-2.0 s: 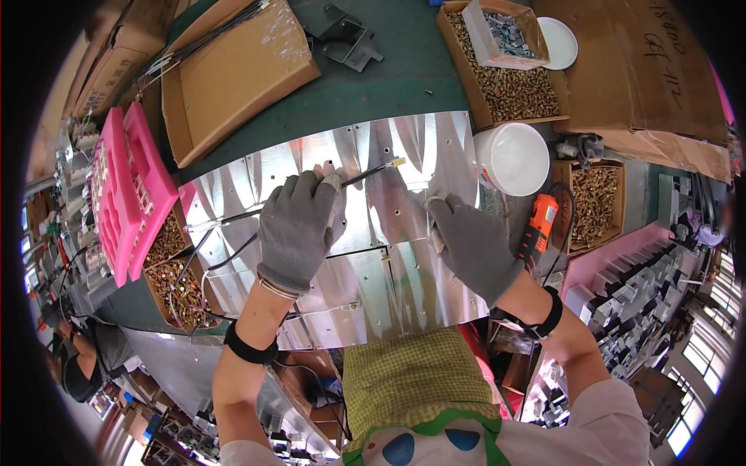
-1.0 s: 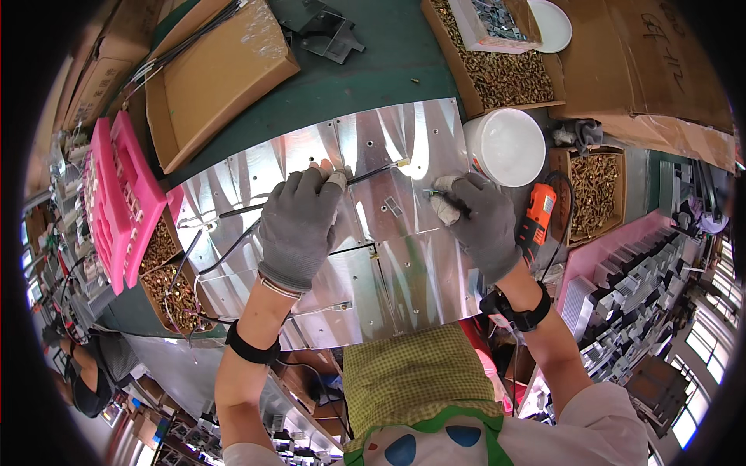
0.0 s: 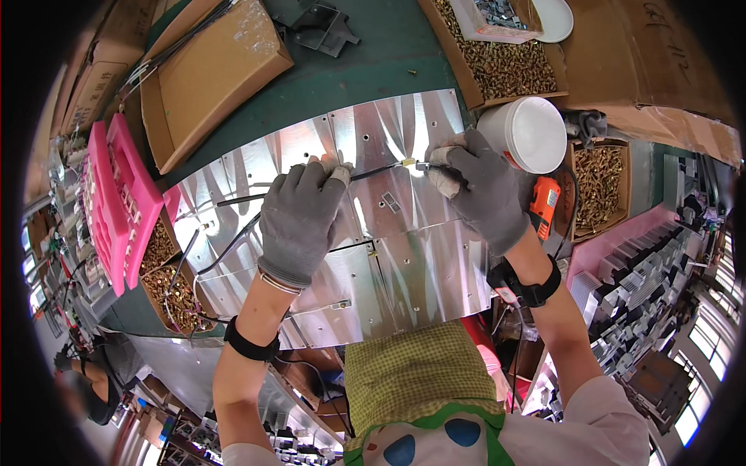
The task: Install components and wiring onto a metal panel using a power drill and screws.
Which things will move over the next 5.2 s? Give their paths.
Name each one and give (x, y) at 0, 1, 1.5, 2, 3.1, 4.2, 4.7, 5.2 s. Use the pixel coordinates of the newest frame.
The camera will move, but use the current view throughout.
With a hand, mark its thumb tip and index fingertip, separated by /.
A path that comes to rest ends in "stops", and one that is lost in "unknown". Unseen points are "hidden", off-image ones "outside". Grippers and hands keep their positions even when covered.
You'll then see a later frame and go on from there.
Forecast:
orange and black power drill: (543, 210) (543, 210) (543, 210) (543, 210) (696, 215) (622, 180) (603, 184) (606, 162)
black-sleeved wire with terminal: (305, 186) (315, 175) (317, 176) (319, 174) (325, 171) (325, 178) stops
left hand: (334, 195)/(339, 172) (403, 174)/(407, 157) (399, 175)/(404, 156) (406, 171)/(409, 155) (411, 167)/(414, 155) (411, 175)/(415, 163) stops
right hand: (434, 171)/(442, 159) (421, 172)/(422, 156) (425, 167)/(430, 156) (430, 168)/(431, 154) unknown

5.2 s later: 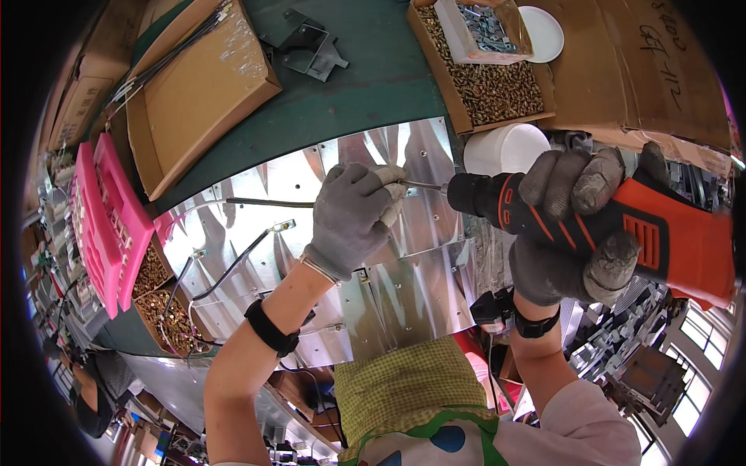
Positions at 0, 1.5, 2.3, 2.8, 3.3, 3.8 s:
orange and black power drill: (589, 221) (558, 283) (513, 273) (489, 283) (506, 275) (604, 292)
left hand: (396, 200)/(401, 189) (402, 196)/(403, 184) (405, 193)/(401, 186) (403, 195)/(400, 188) (403, 195)/(400, 188) (355, 209)/(344, 197)
right hand: (623, 276)/(612, 141) (543, 391)/(539, 256) (485, 316)/(542, 63) (482, 378)/(519, 161) (514, 358)/(514, 199) (539, 305)/(572, 237)

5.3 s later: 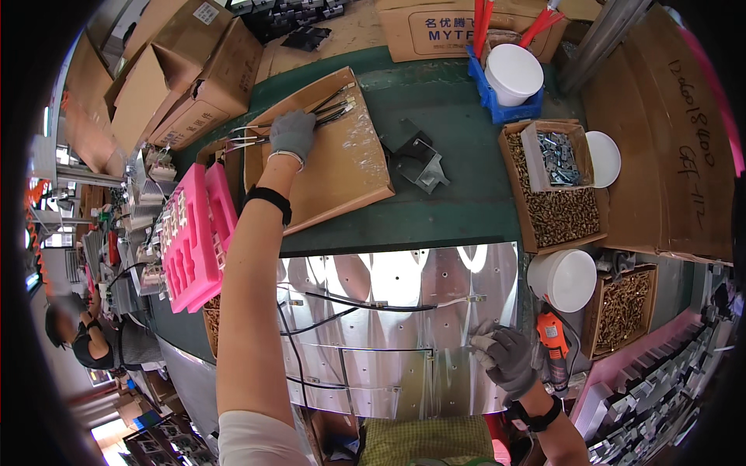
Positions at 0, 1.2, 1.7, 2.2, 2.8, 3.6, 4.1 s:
black-sleeved wire with terminal: (297, 123) (376, 387) (399, 387) (398, 384) (408, 373) stops
small metal clip: (472, 347) (481, 347) (486, 379) (496, 381) (485, 378) stops
left hand: (305, 128)/(307, 121) (365, 406)/(380, 383) (404, 395)/(418, 381) (405, 390)/(418, 377) (418, 380)/(429, 368) (471, 375)/(474, 369) (474, 377)/(476, 368)
right hand: (479, 351)/(473, 339) (483, 349)/(487, 342) (490, 379)/(493, 365) (503, 374)/(508, 360) (490, 376)/(494, 369) stops

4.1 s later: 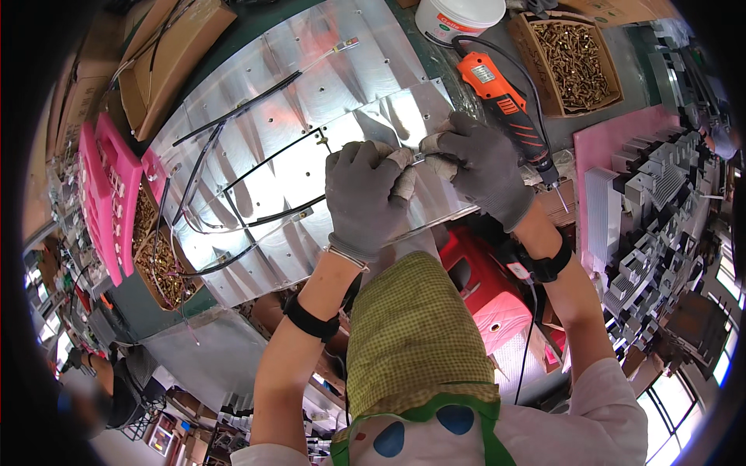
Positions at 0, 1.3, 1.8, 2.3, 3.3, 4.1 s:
orange and black power drill: (504, 104) (526, 42) (712, 206) (418, 51) (609, 157) (611, 144)
black-sleeved wire with terminal: (322, 198) (365, 193) (371, 193) (359, 200) (336, 206) (338, 212)
right hand: (430, 159)/(435, 145) (574, 74)/(502, 27) unknown

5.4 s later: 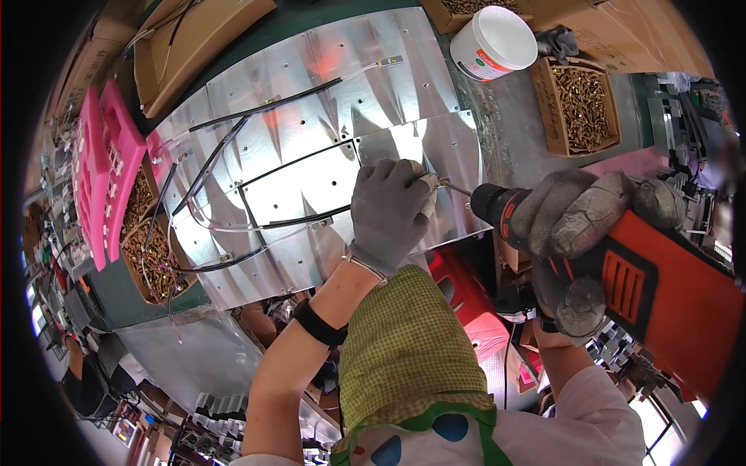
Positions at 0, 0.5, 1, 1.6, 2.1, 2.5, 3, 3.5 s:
orange and black power drill: (612, 262) (582, 243) (572, 251) (659, 203) (528, 114) stops
black-sleeved wire with terminal: (266, 106) (266, 106) (266, 106) (266, 106) (266, 106) (256, 94) (251, 138) (223, 144)
black-sleeved wire with terminal: (344, 209) (348, 206) (350, 207) (346, 208) (337, 229) stops
left hand: (431, 192)/(431, 179) (434, 188)/(436, 177) (434, 192)/(436, 178) (420, 199)/(411, 182) (303, 269)/(298, 237) (185, 271)/(182, 262) (74, 159)/(90, 159) (96, 127)/(103, 131)
right hand: (596, 343)/(657, 211) (559, 284)/(619, 118) (551, 317)/(614, 90) (652, 193)/(634, 173) (509, 135)/(525, 99) (322, 97)/(321, 82) (315, 122)/(308, 92) (302, 127)/(301, 79)

